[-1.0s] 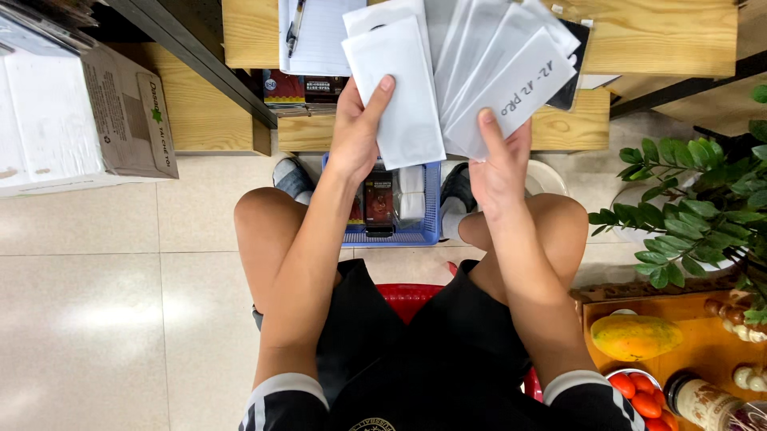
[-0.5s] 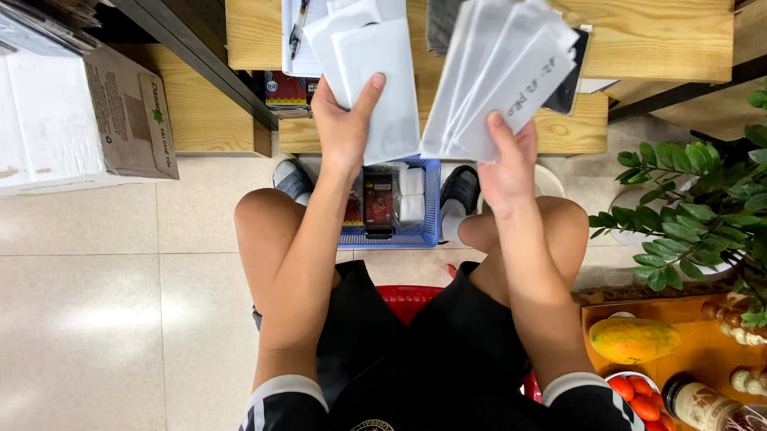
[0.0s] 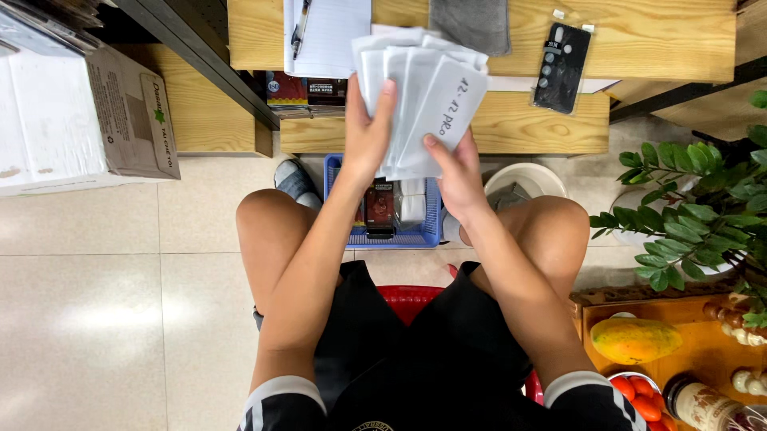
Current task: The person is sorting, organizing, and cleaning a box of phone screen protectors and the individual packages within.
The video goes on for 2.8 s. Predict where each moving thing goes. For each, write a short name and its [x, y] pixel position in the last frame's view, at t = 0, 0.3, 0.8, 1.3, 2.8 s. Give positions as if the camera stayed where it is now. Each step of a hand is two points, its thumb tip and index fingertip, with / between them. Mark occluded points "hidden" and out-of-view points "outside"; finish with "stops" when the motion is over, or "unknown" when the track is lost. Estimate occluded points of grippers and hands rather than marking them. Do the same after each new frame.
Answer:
stack of white screen protector sleeves: [422, 102] [406, 104] [390, 108] [414, 120] [346, 193]
left hand: [378, 82]/[382, 76] [433, 115]/[395, 88] [417, 116]/[369, 56] [453, 163]/[379, 63] [295, 80]/[267, 70]
right hand: [431, 137]/[437, 120] [405, 156]/[430, 116] [469, 115]/[430, 101] [429, 129]/[410, 124] [336, 197]/[349, 180]

